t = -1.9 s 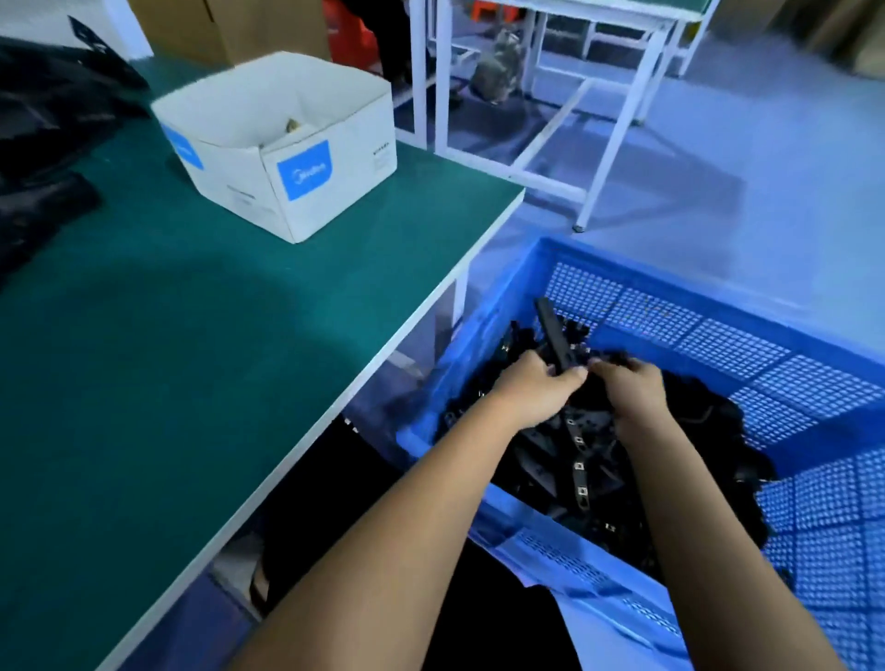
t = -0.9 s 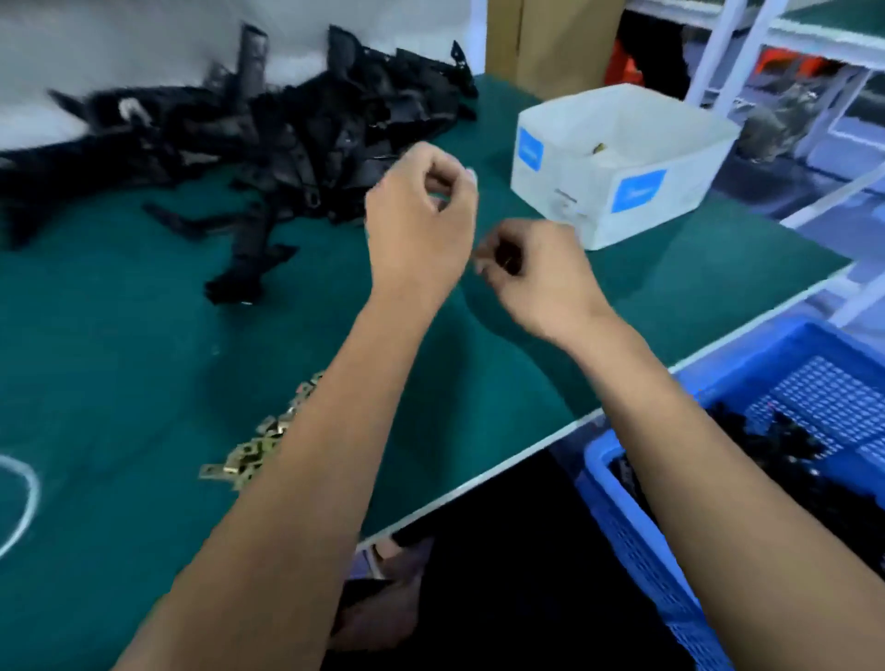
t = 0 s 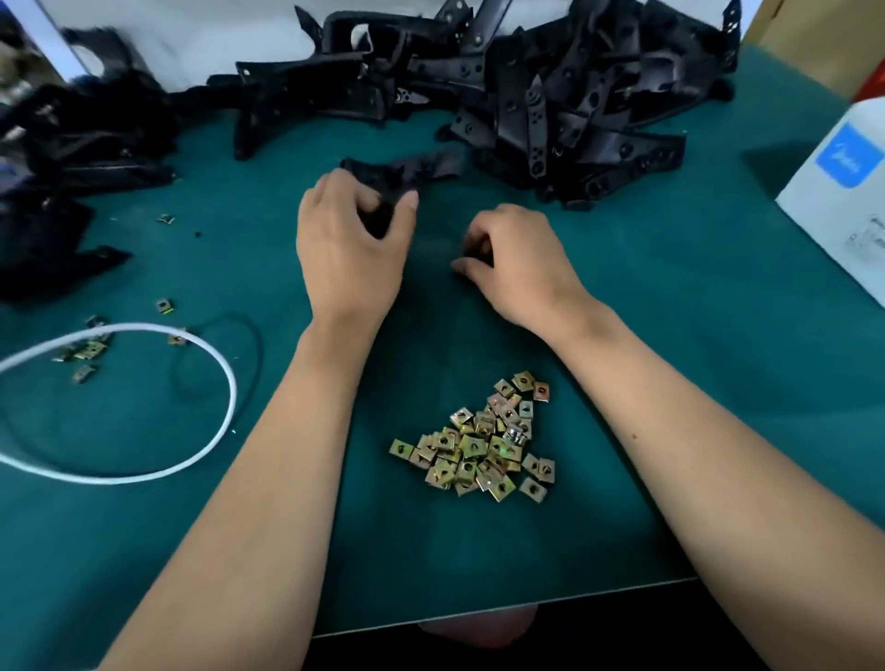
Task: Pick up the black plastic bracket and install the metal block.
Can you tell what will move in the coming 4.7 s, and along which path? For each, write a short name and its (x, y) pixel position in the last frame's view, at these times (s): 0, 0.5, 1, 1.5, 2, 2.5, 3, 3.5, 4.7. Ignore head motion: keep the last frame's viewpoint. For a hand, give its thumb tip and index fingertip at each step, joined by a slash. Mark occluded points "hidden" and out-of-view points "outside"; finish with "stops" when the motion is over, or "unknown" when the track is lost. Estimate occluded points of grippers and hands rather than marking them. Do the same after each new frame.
black plastic bracket: (394, 191) (420, 200) (390, 207) (389, 209) (431, 219) (442, 222) (428, 221) (425, 218) (397, 211)
silvery metal clip: hidden (472, 250) (474, 232) (466, 231) (467, 233) (462, 238) (451, 228) (449, 226) (419, 212)
brass metal clip: hidden hidden hidden hidden hidden hidden hidden (472, 382) (469, 266)
left hand: (404, 191)/(371, 216) (458, 242)/(432, 242) (440, 253)/(430, 193) (439, 263)/(377, 144) (479, 275)/(423, 166) (493, 279)/(430, 171) (480, 263)/(409, 165) (469, 251)/(407, 165) (448, 236)/(366, 165)
right hand: (454, 261)/(468, 250) (478, 234)/(479, 244) (476, 239)/(469, 226) (469, 229)/(465, 234) (471, 229)/(470, 248) (468, 233)/(471, 254) (481, 354)/(533, 350) (458, 374)/(450, 365) (447, 282)/(457, 272)

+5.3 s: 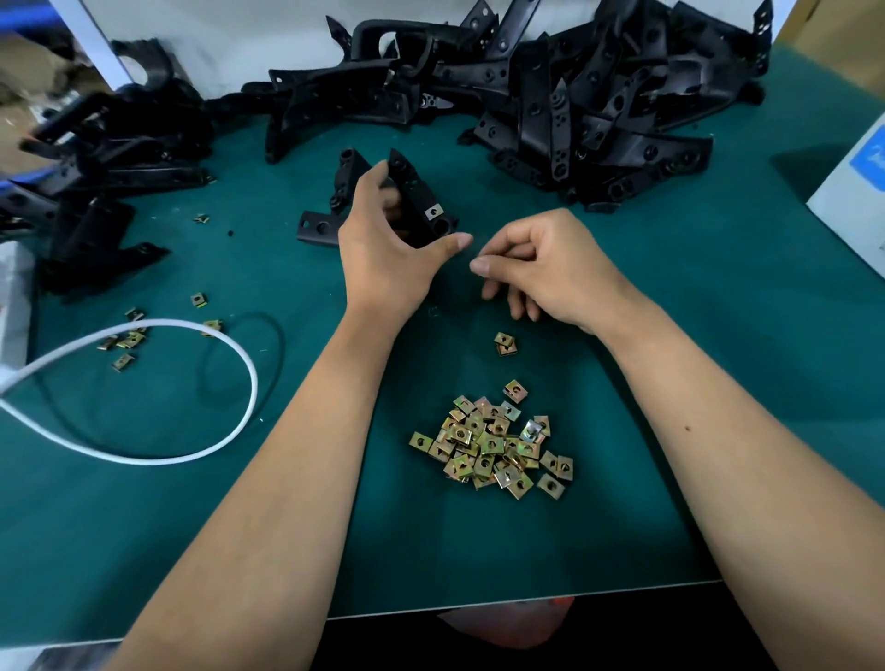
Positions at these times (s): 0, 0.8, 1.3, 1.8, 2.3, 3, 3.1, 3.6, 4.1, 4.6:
black plastic bracket: (412, 208) (425, 209) (454, 222) (469, 229) (470, 230) (488, 232) (488, 232) (488, 240) (470, 209) (475, 228)
silvery metal clip: (434, 212) (446, 219) (473, 239) (486, 249) (489, 250) (501, 254) (503, 253) (506, 257) (486, 228) (494, 244)
brass metal clip: (494, 256) (499, 242) (511, 214) (505, 209) (507, 209) (515, 213) (518, 212) (509, 214) (481, 184) (497, 201)
left hand: (466, 234)/(385, 169) (476, 249)/(405, 164) (494, 279)/(447, 168) (501, 293)/(473, 173) (502, 293)/(476, 172) (512, 298)/(485, 169) (512, 297)/(488, 169) (517, 305)/(498, 174) (506, 260)/(447, 147) (512, 288)/(475, 160)
right hand: (476, 263)/(483, 272) (505, 241)/(487, 242) (519, 211)/(502, 214) (515, 213)/(508, 203) (512, 214)/(512, 207) (522, 214)/(536, 200) (522, 215)/(536, 197) (520, 214)/(534, 191) (496, 230)/(491, 237) (502, 244)/(507, 255)

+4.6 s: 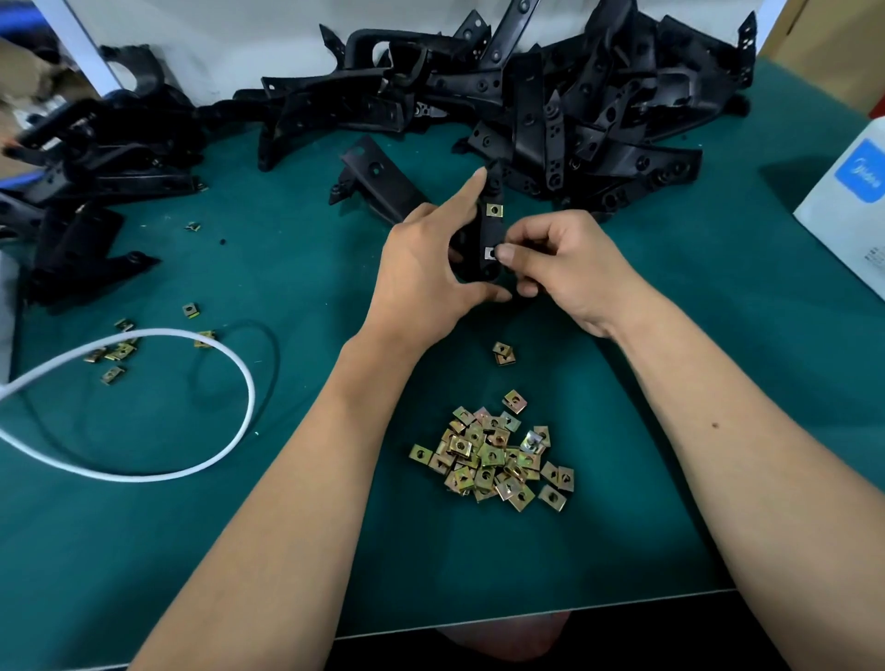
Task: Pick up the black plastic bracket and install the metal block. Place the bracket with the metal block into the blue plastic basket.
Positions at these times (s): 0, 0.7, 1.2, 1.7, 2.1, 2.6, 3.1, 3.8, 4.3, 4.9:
black plastic bracket: (473, 238) (528, 241) outside outside outside hidden hidden hidden hidden hidden
black plastic bracket: (347, 188) (347, 188) (347, 188) (347, 188) (347, 188) (347, 188) (373, 182) (377, 225) (453, 263) (448, 251)
brass metal clip: (494, 210) (544, 212) hidden hidden hidden hidden hidden hidden hidden hidden
yellow-green metal clip: hidden hidden (475, 279) (475, 279) (475, 279) (475, 279) (475, 279) (487, 263) (490, 242) (478, 251)
left hand: (510, 296)/(472, 170) (513, 272)/(524, 168) outside outside outside (779, 254)/(820, 200) (441, 209)/(410, 185) (383, 240)/(328, 207) (437, 232)/(467, 230) (453, 206)/(444, 183)
right hand: (499, 253)/(504, 264) (518, 232)/(533, 222) outside outside outside (743, 284)/(733, 294) (478, 278)/(488, 270) (492, 267)/(493, 259) (495, 248)/(494, 239) (489, 251)/(482, 247)

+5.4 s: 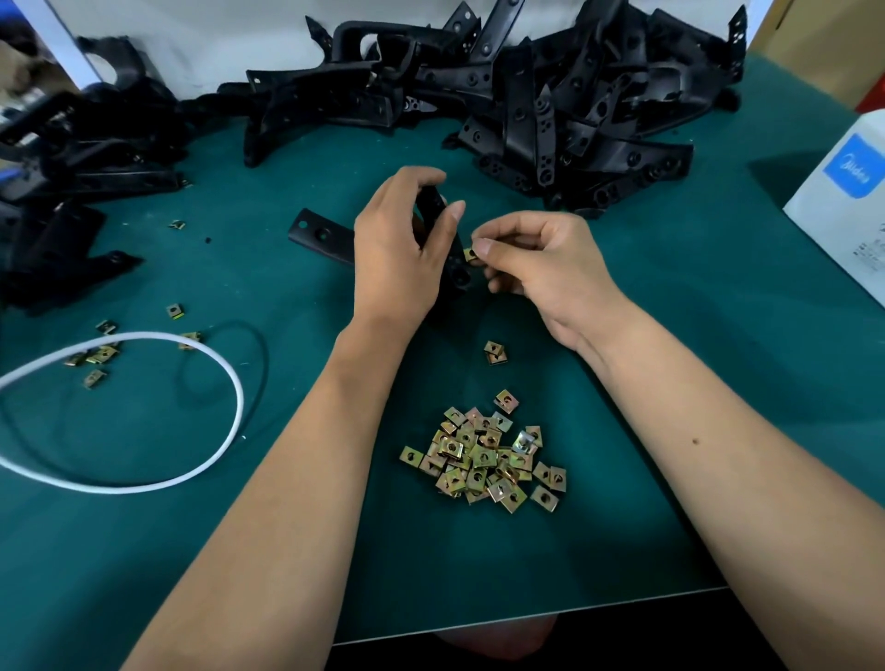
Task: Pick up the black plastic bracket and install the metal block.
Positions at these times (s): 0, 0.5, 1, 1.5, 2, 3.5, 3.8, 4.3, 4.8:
black plastic bracket: (442, 256) (449, 257) (448, 258) (451, 257) (453, 259) (449, 261) (450, 259) (451, 258) (468, 258)
yellow-green metal clip: (470, 255) (463, 258) (471, 255) (469, 258) (462, 264) (453, 254) (452, 253) (451, 256) (468, 279)
brass metal clip: (496, 357) (496, 357) (496, 357) (496, 357) (496, 357) (494, 357) (494, 340) (493, 287) (492, 235)
left hand: (451, 201)/(435, 182) (450, 196)/(437, 191) (444, 194)/(433, 189) (445, 196)/(434, 191) (455, 199)/(439, 192) (437, 196)/(423, 188) (432, 206)/(433, 182) (428, 211)/(433, 187) (432, 227)/(458, 201)
right hand: (476, 249)/(477, 244) (469, 253)/(475, 240) (476, 251)/(484, 240) (476, 254)/(482, 246) (469, 261)/(479, 251) (480, 353)/(486, 340) (486, 342)/(488, 328) (498, 247)/(496, 254) (495, 243)/(496, 233)

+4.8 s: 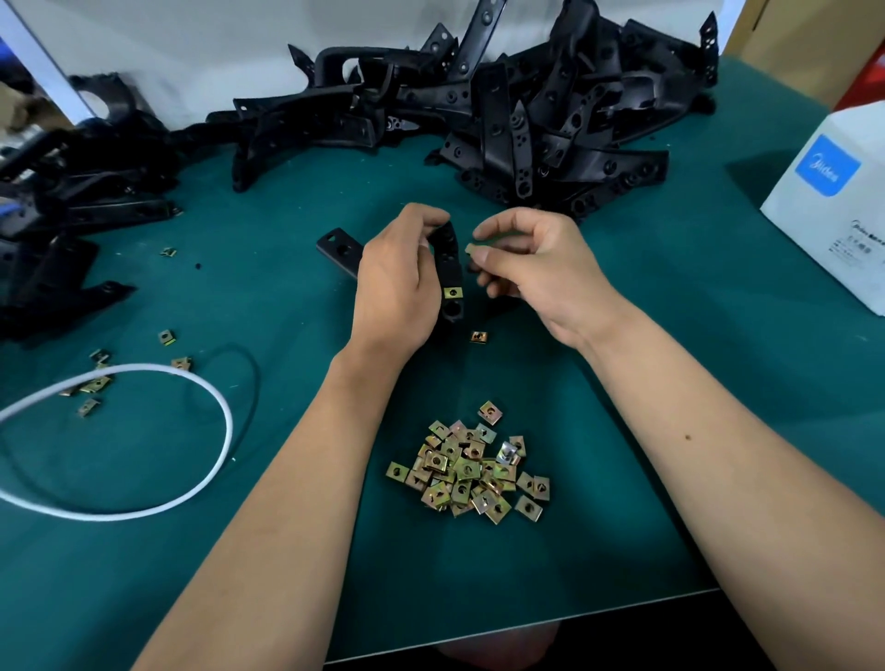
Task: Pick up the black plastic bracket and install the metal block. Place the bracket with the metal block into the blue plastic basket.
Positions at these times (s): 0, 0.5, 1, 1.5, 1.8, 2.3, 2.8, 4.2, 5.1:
black plastic bracket: (445, 274) (448, 275) (450, 274) (454, 276) (458, 278) (459, 275) (465, 252) (465, 242) outside
yellow-green metal clip: (452, 292) (455, 293) (457, 293) (462, 295) (464, 298) (466, 295) (488, 270) (486, 241) hidden
brass metal clip: (472, 249) (463, 255) (464, 256) (467, 256) (466, 260) (459, 255) (473, 231) (457, 212) hidden
left hand: (412, 244)/(436, 218) (416, 238)/(438, 219) (419, 239)/(439, 220) (422, 242)/(442, 221) (430, 241)/(451, 222) (427, 233)/(439, 206) (482, 254)/(456, 247) (452, 209)/(442, 251) outside
right hand: (475, 257)/(475, 247) (470, 262)/(469, 256) (470, 266)/(469, 258) (475, 258)/(478, 240) (470, 263)/(477, 244) (466, 253)/(462, 262) (491, 222)/(481, 232) (473, 262)/(486, 251) outside

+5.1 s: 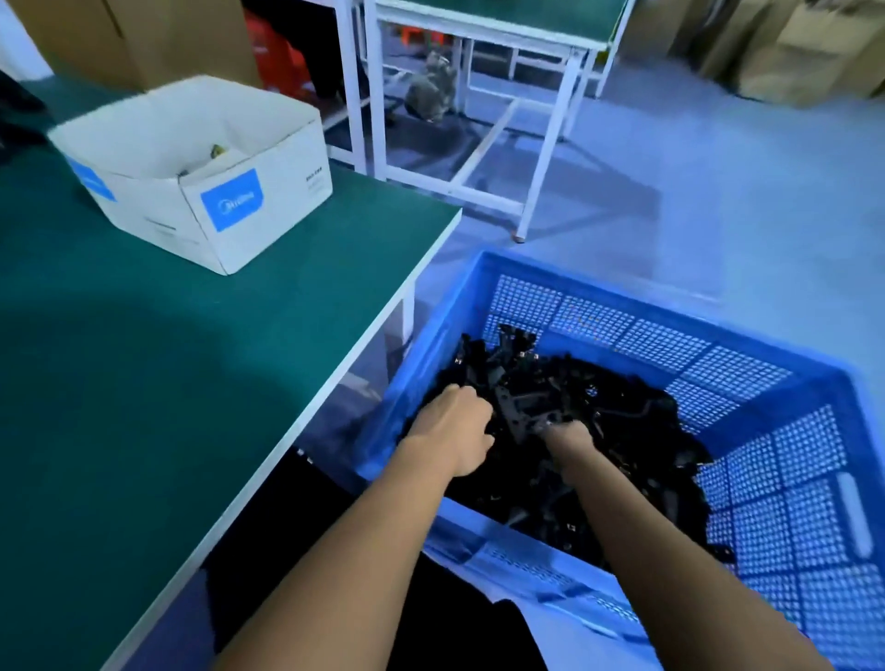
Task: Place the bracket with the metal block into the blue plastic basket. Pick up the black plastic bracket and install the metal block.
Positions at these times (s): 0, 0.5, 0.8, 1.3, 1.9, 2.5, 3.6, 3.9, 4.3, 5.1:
black plastic bracket: (526, 412) (501, 458) hidden hidden hidden hidden hidden hidden hidden hidden
left hand: (492, 432)/(479, 419) (450, 281)/(455, 273) (75, 286)/(107, 266) outside outside outside outside outside outside outside
right hand: (536, 433)/(540, 439) (493, 279)/(490, 268) (129, 282)/(123, 285) outside outside outside outside outside outside outside

